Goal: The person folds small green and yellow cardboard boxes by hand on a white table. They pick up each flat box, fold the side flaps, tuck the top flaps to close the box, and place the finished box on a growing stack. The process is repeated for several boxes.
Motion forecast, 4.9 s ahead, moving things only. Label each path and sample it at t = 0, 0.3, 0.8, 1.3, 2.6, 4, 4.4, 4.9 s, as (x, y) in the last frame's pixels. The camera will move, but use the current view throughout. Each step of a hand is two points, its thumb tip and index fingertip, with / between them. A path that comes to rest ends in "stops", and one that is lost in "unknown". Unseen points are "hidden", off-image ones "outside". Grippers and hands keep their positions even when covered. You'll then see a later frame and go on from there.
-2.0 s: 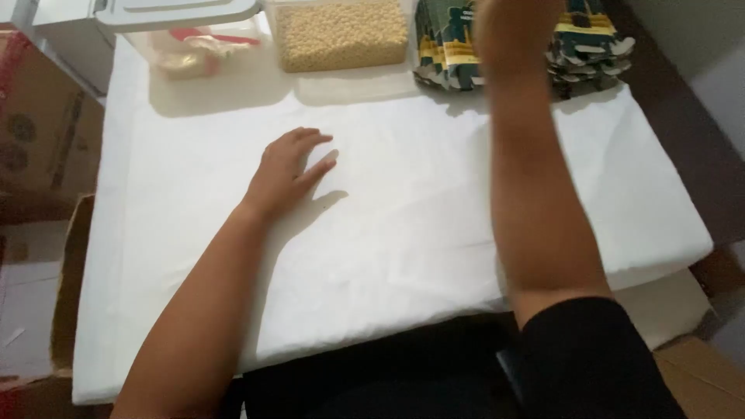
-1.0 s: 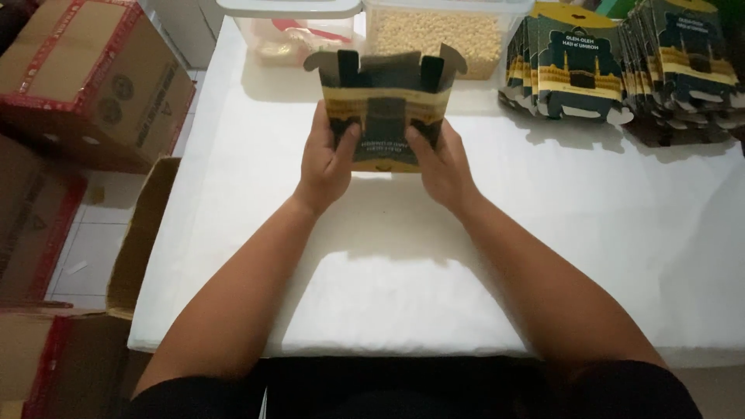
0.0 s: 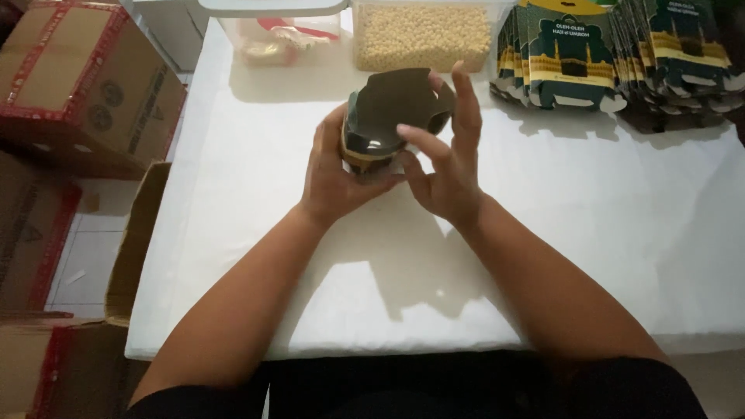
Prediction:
green and yellow cardboard box: (390, 121) (387, 136) (385, 134) (375, 129) (381, 129) (411, 112) (390, 120) (393, 115)
left hand: (401, 175)/(352, 106) (371, 172)/(363, 140) (354, 142)/(366, 134) (343, 118)/(359, 112) (402, 181)/(378, 161) (400, 174)/(407, 148) (394, 167)/(401, 147) (391, 168)/(396, 163)
right hand: (404, 146)/(403, 128) (406, 145)/(399, 122) (408, 138)/(401, 126) (401, 166)/(407, 142) (384, 173)/(396, 156) (399, 186)/(405, 113) (394, 170)/(423, 130) (391, 165)/(402, 160)

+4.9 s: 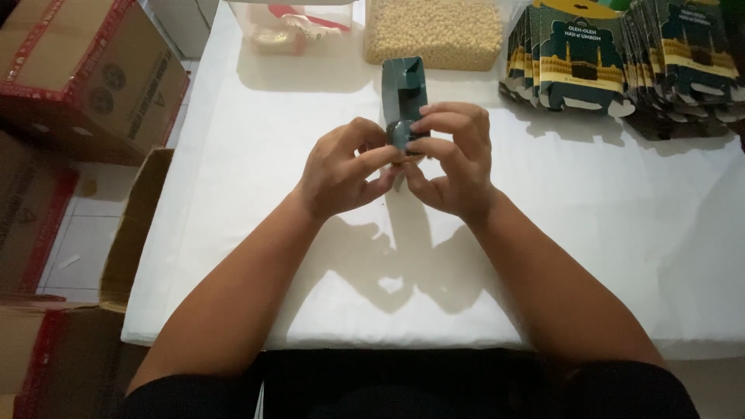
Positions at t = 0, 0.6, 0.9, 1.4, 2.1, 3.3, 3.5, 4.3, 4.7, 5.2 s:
green and yellow cardboard box: (404, 107) (410, 102) (398, 109) (418, 121) (417, 119) (388, 127) (389, 128) (377, 120) (390, 106) (384, 119)
left hand: (399, 161)/(405, 156) (392, 146)/(373, 115) (359, 128)/(353, 107) (388, 139)/(388, 114) (384, 135)/(394, 118) (387, 142)/(392, 129) (389, 142)/(393, 132) (379, 129)/(378, 125) (368, 122)/(358, 102) (359, 130)/(328, 93)
right hand: (400, 157)/(411, 152) (391, 190)/(380, 154) (442, 122)/(442, 102) (414, 118)/(414, 122) (423, 116)/(423, 128) (402, 137)/(412, 130) (404, 134)/(412, 129) (393, 139)/(403, 111) (416, 121)/(428, 89) (383, 165)/(412, 123)

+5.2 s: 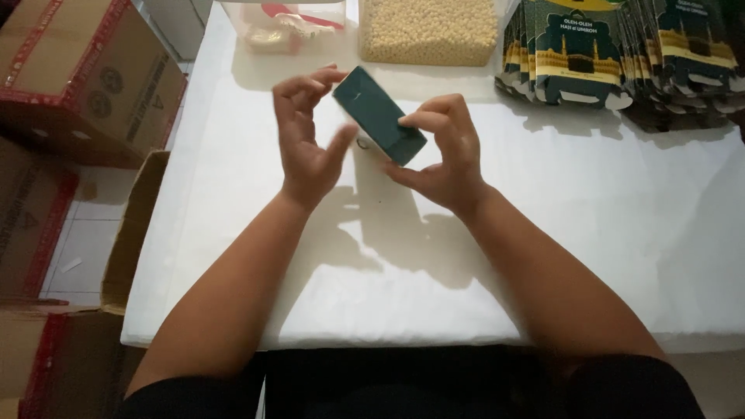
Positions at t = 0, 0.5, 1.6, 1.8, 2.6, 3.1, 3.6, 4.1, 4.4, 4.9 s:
green and yellow cardboard box: (378, 116) (392, 130) (398, 131) (398, 131) (392, 119) (388, 125) (390, 132) (380, 95) (386, 60) (373, 112)
left hand: (353, 127)/(322, 91) (407, 175)/(379, 133) (395, 170)/(372, 135) (395, 169)/(372, 135) (401, 171)/(379, 118) (383, 143)/(362, 94) (388, 170)/(370, 119) (364, 111)/(330, 71) (338, 97)/(341, 75) (397, 154)/(323, 50)
right hand: (380, 162)/(407, 119) (422, 145)/(405, 113) (416, 135)/(414, 110) (416, 135)/(413, 109) (383, 171)/(415, 88) (403, 140)/(416, 97) (395, 160)/(413, 118) (413, 111)/(459, 63) (424, 103)/(435, 83) (413, 121)/(404, 100)

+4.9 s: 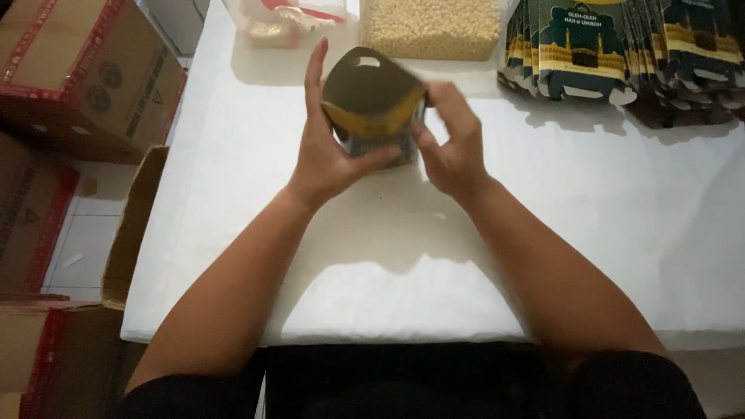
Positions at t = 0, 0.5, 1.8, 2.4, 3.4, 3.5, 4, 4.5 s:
green and yellow cardboard box: (375, 107) (388, 119) (380, 129) (381, 137) (384, 136) (382, 136) (389, 133) (134, 137)
left hand: (399, 150)/(324, 44) (398, 154)/(359, 73) (333, 112)/(340, 98) (364, 131)/(344, 121) (379, 127)/(357, 122) (381, 130)/(344, 128) (380, 168)/(380, 130) (110, 136)/(97, 127)
right hand: (415, 117)/(407, 95) (445, 100)/(434, 92) (408, 130)/(413, 100) (407, 135)/(426, 117) (414, 126)/(421, 111) (412, 130)/(421, 114) (418, 131)/(429, 104) (386, 159)/(382, 100)

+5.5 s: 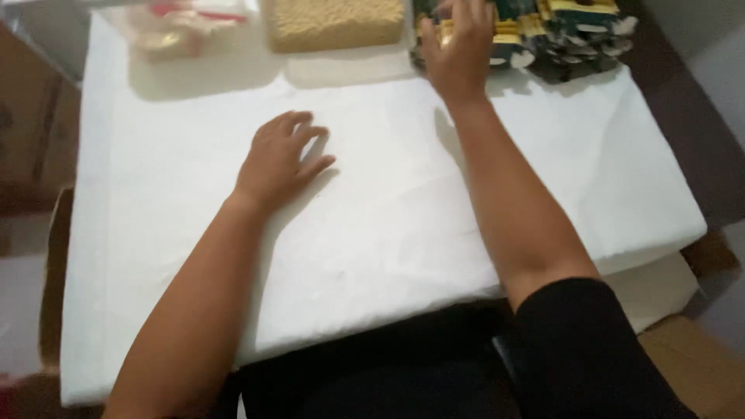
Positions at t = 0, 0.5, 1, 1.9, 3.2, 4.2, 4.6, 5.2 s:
green and yellow cardboard box: (480, 26) (480, 11) (437, 33) (301, 102) (308, 117) (293, 121) (288, 124) (303, 117)
left hand: (331, 158)/(323, 133) (328, 160)/(325, 137) (305, 128)/(310, 116) (293, 136)/(269, 98) (295, 146)/(278, 121) (269, 119)/(281, 89) (327, 175)/(311, 126) (317, 174)/(299, 145)
right hand: (423, 20)/outside (465, 16)/outside outside (328, 115)/(311, 87) (329, 131)/(323, 101) (318, 156)/(333, 128) (320, 168)/(315, 145) (317, 164)/(323, 144)

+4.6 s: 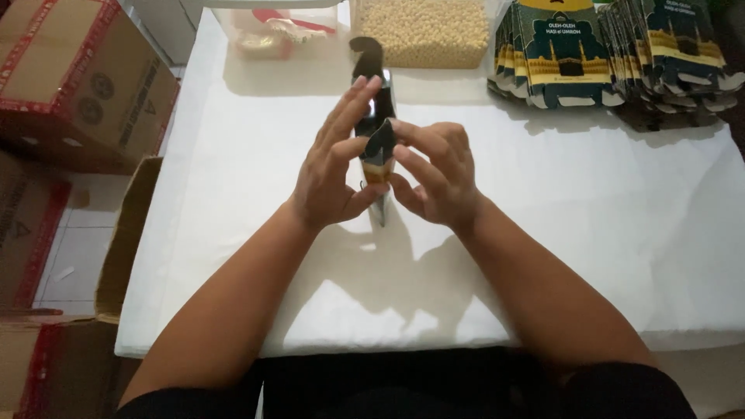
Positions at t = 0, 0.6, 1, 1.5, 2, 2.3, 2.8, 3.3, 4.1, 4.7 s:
green and yellow cardboard box: (376, 128) (390, 124) (391, 123) (385, 118) (409, 107) (408, 102) (386, 111) (379, 106) (388, 119) (391, 123)
left hand: (395, 183)/(390, 134) (386, 180)/(375, 150) (385, 177)/(370, 155) (362, 157)/(313, 88) (376, 142)/(370, 112) (390, 159)/(389, 131) (386, 160)/(384, 143) (381, 156)/(376, 151) (359, 133)/(355, 119) (369, 137)/(377, 127)
right hand: (389, 175)/(393, 152) (387, 171)/(397, 153) (382, 172)/(388, 150) (379, 162)/(421, 135) (431, 118)/(431, 87) (417, 129)/(405, 122) (399, 153)/(411, 138) (383, 152)/(384, 149) (426, 124)/(426, 103) (383, 140)/(388, 121)

